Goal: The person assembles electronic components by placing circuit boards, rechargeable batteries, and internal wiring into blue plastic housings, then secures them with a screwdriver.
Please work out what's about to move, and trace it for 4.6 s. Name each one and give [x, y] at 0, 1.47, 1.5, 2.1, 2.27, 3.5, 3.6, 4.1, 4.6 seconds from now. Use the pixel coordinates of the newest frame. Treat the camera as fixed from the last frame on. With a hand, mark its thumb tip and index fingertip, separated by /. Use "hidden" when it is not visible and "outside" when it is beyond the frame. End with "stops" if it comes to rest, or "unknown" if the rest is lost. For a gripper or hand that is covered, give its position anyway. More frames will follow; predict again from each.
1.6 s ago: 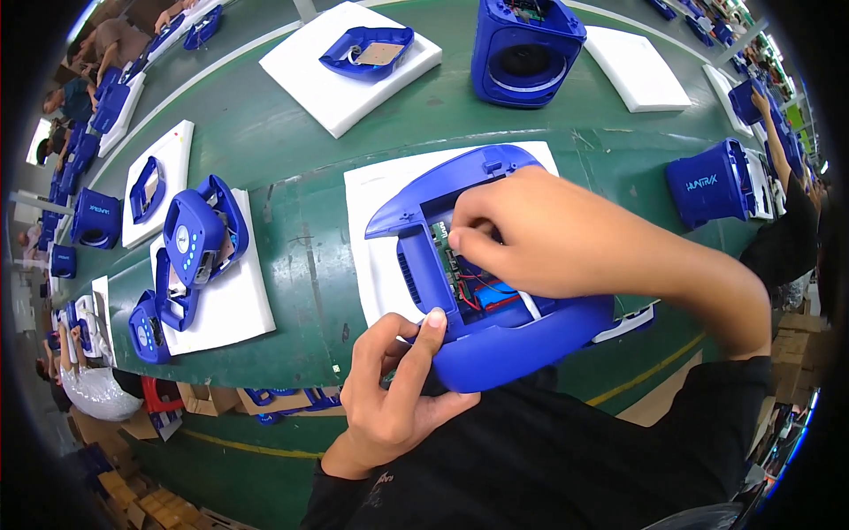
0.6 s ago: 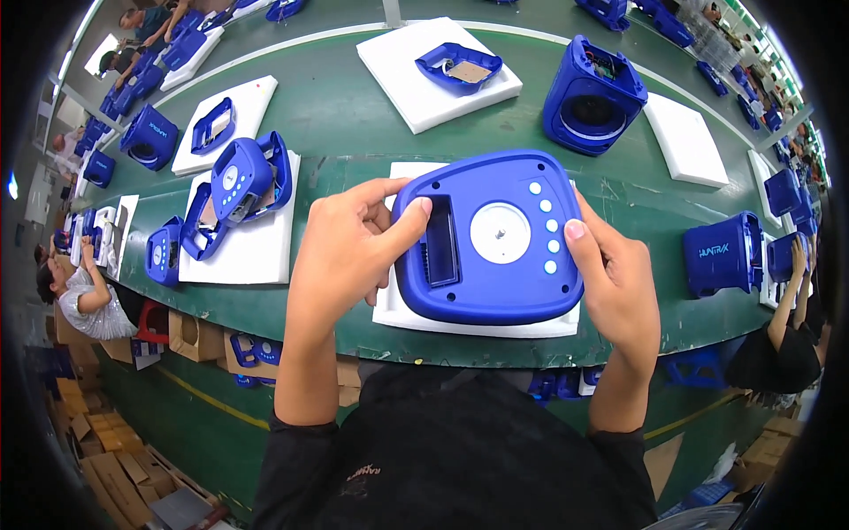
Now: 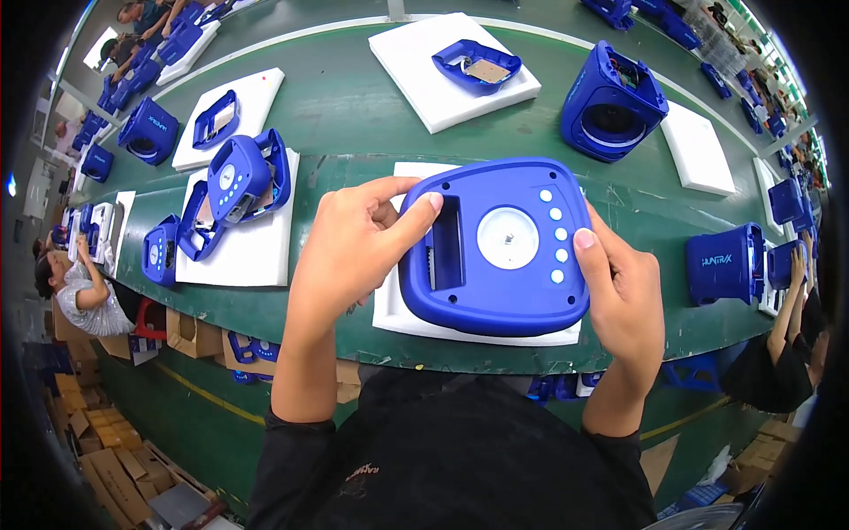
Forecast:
blue speaker housing: [494, 272] [445, 185] [442, 164] [365, 74] [368, 77] [395, 76] stops
blue speaker lid with buttons: [495, 244] [429, 100] [426, 82] [352, 30] [347, 35] [385, 28] stops
blue speaker housing: [612, 103] [612, 103] [612, 103] [612, 103] [612, 103] [653, 115] [651, 113] [512, 230] [474, 254]
blue speaker lid with buttons: [476, 66] [476, 66] [476, 66] [476, 66] [476, 66] [535, 76] [526, 61] [327, 212] [337, 295]
left hand: [429, 200]/[419, 194] [294, 172]/[318, 136] [303, 173]/[313, 141] [331, 85]/[319, 50] [328, 88]/[320, 51] [501, 85]/[513, 65] [505, 87]/[513, 62] [303, 255]/[276, 246] [295, 319]/[267, 294]
right hand: [582, 229]/[580, 201] [502, 90]/[491, 78] [501, 65]/[487, 61] [389, 26]/[406, 32] [381, 30]/[402, 36] [649, 134]/[672, 126] [648, 153]/[672, 138] [541, 319]/[546, 280] [530, 238]/[523, 189]

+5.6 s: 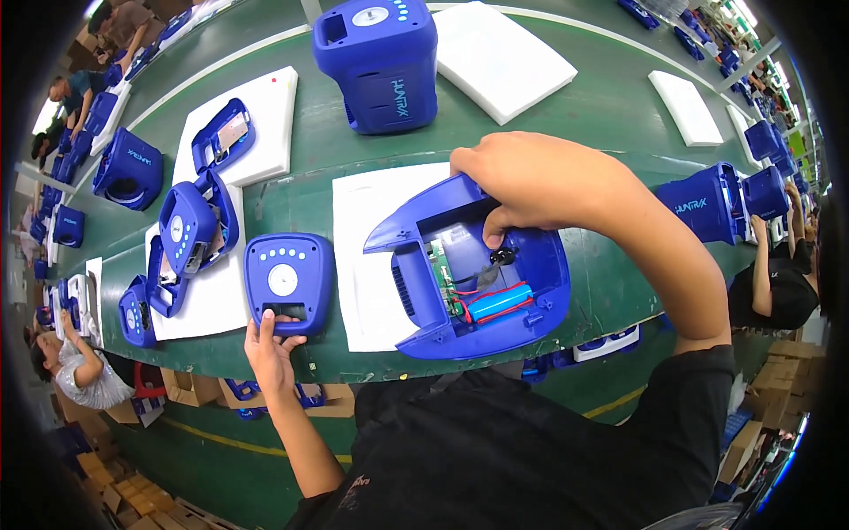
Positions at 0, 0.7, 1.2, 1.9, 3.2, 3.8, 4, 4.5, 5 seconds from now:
blue speaker housing: [471, 265] [459, 264] [452, 272] [444, 276] [417, 273] [405, 266] stops
blue speaker lid with buttons: [288, 282] [276, 284] [276, 284] [276, 284] [276, 284] [276, 284] [276, 284] [251, 266] [206, 412]
left hand: [265, 310]/[268, 307] [457, 359]/[446, 328] [454, 365]/[439, 336] [441, 365]/[424, 340] [377, 277]/[345, 212] [281, 287]/[269, 258] [253, 312]/[252, 323] [257, 275]/[271, 306] [226, 404]/[215, 382]
right hand: [491, 228]/[486, 183] [494, 233]/[475, 189] [509, 251]/[447, 173] [494, 261]/[424, 181] [491, 259]/[458, 164] [486, 237]/[479, 176] [587, 246]/[569, 244] [474, 403]/[472, 405] [331, 384]/[317, 362]

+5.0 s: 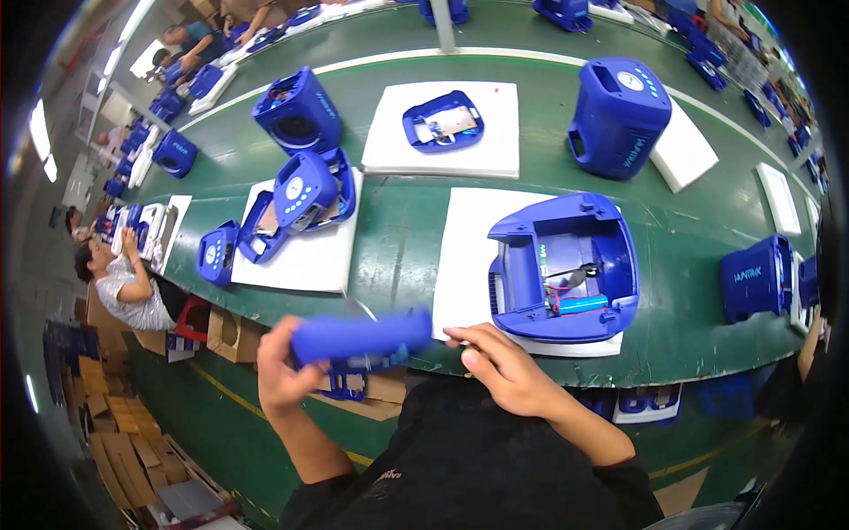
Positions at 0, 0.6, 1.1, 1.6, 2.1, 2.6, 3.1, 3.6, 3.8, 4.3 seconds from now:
blue speaker housing: [565, 269] [565, 269] [565, 269] [565, 269] [565, 269] [528, 268] [516, 266] [511, 263] stops
blue speaker lid with buttons: [361, 339] [356, 439] [352, 422] [368, 408] [530, 399] [543, 328] [531, 335] [519, 329] [518, 326] [512, 321]
left hand: [324, 358]/[320, 334] [361, 434]/[383, 406] [359, 429]/[377, 402] [365, 423]/[386, 397] [474, 414]/[482, 363] [485, 363]/[490, 292] [482, 363]/[481, 291] [471, 352]/[473, 287] [470, 351]/[471, 286] [467, 346]/[467, 281]
right hand: [463, 360]/[447, 339] [412, 377]/[431, 391] [400, 348]/[384, 349] [420, 361]/[410, 357] [593, 351]/[595, 337] [531, 241]/[538, 253] [514, 264]/[523, 283] [504, 261]/[513, 279] [503, 262]/[511, 279] [498, 259]/[506, 274]

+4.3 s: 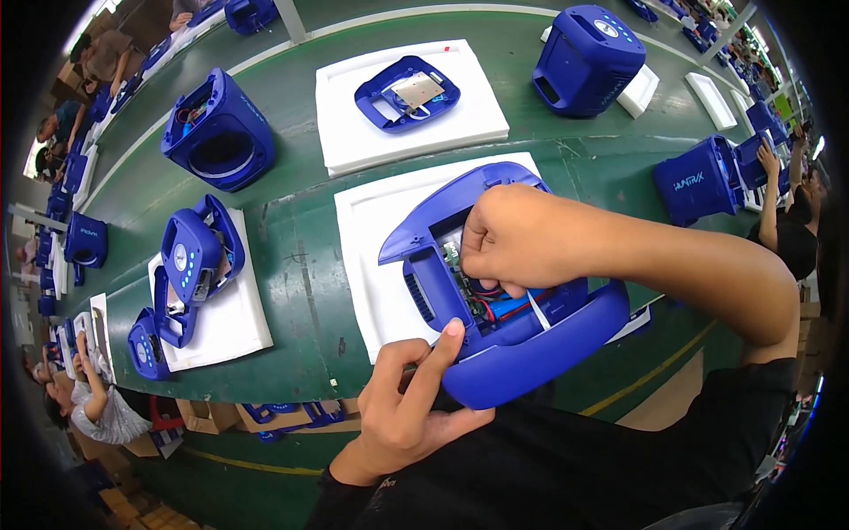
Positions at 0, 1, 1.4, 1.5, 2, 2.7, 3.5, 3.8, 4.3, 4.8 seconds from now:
blue speaker housing: [480, 258] [454, 255] [443, 256] [440, 256] [433, 255] [422, 255] [416, 275] [411, 267] [400, 261] [405, 256]
blue speaker lid with buttons: [537, 348] [510, 345] [499, 344] [497, 344] [492, 342] [481, 340] [405, 256] [396, 241] [390, 243] [396, 231]
left hand: [477, 381]/[458, 317] [452, 377]/[425, 315] [441, 376]/[411, 313] [439, 376]/[408, 313] [432, 372]/[400, 309] [417, 368]/[388, 309] [343, 261]/[304, 219] [333, 227]/[327, 220] [330, 234]/[330, 221] [306, 217]/[332, 214]
right hand: [479, 267]/[493, 280] [457, 262]/[469, 264] [448, 263]/[458, 266] [441, 262]/[451, 264] [423, 261]/[446, 267] [423, 261]/[448, 267] [482, 255]/[481, 184] [461, 210]/[459, 171] [450, 211]/[448, 196] [448, 197]/[444, 181]

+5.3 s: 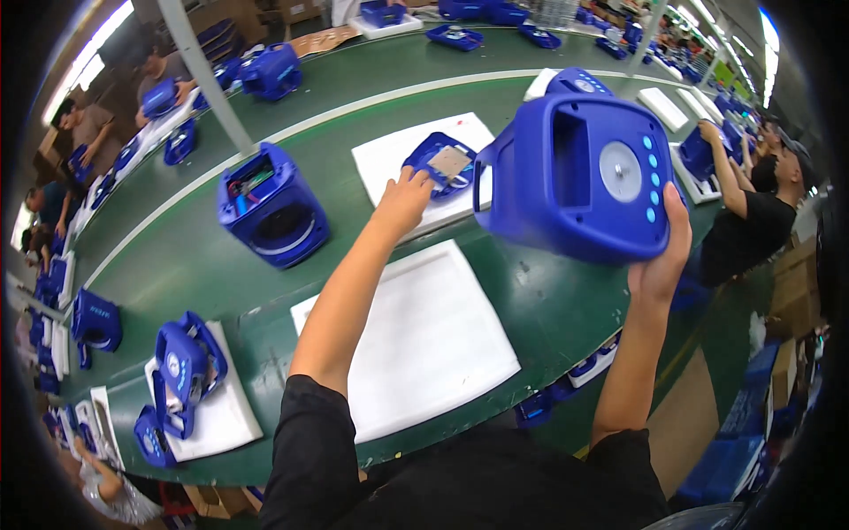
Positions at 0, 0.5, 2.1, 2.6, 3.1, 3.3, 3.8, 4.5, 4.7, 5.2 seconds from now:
blue speaker housing: [550, 179] [486, 129] [432, 194] stops
blue speaker lid with buttons: [610, 175] [490, 87] [433, 161] stops
blue speaker housing: [272, 207] [272, 207] [377, 362] [371, 361] [371, 361] [371, 361] [371, 361] [371, 361] [371, 361] [358, 356]
blue speaker lid with buttons: [440, 164] [395, 237] [334, 505] [390, 489] [375, 484] [369, 489] [348, 500] [375, 477] [375, 452] [388, 412]
left hand: [410, 201]/[422, 188] [383, 310]/[372, 273] [332, 474]/[327, 469] [389, 499]/[374, 487] [379, 503]/[370, 488] [375, 506]/[366, 491] [361, 512]/[350, 498] [387, 486]/[358, 459] [394, 472]/[353, 449] [388, 442]/[347, 414]
right hand: [669, 186]/[645, 167] [537, 81]/[527, 86] [455, 408]/[424, 384] [398, 440]/[389, 449] [363, 457]/[355, 455] [348, 458]/[336, 458] [336, 460]/[325, 452] [406, 439]/[407, 426] [377, 376]/[382, 367] [363, 349]/[380, 351]

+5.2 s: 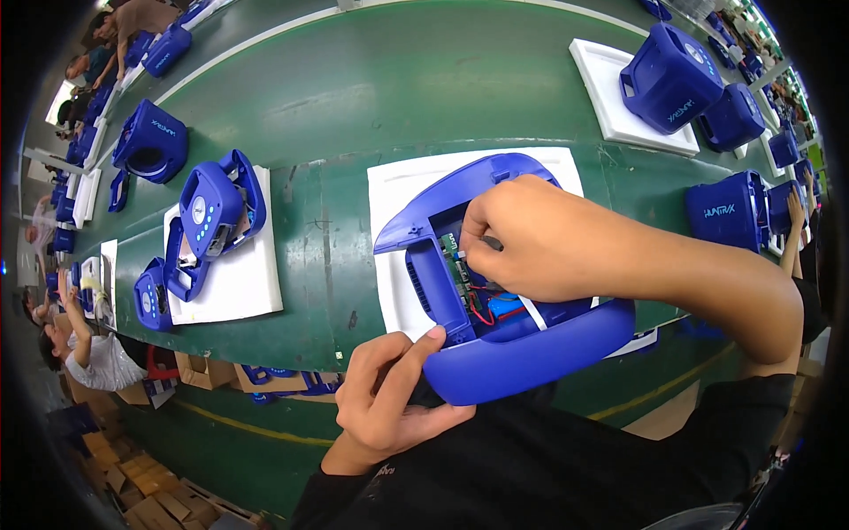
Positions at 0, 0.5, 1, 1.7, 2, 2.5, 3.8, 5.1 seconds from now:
blue speaker lid with buttons: [531, 354] [529, 354] [524, 348] [520, 342] [521, 340] [521, 338] [520, 327] [523, 328]
left hand: [463, 377]/[433, 329] [463, 376]/[431, 325] [457, 374]/[430, 323] [454, 368]/[429, 318] [455, 367]/[429, 316] [455, 368]/[430, 317] [456, 353]/[441, 311] [460, 358]/[441, 315]
right hand: [482, 244]/[497, 254] [480, 263]/[491, 263] [491, 248]/[500, 257] [479, 252]/[486, 254] [482, 253]/[489, 256] [483, 252]/[492, 254] [468, 246]/[487, 253] [477, 245]/[496, 247]

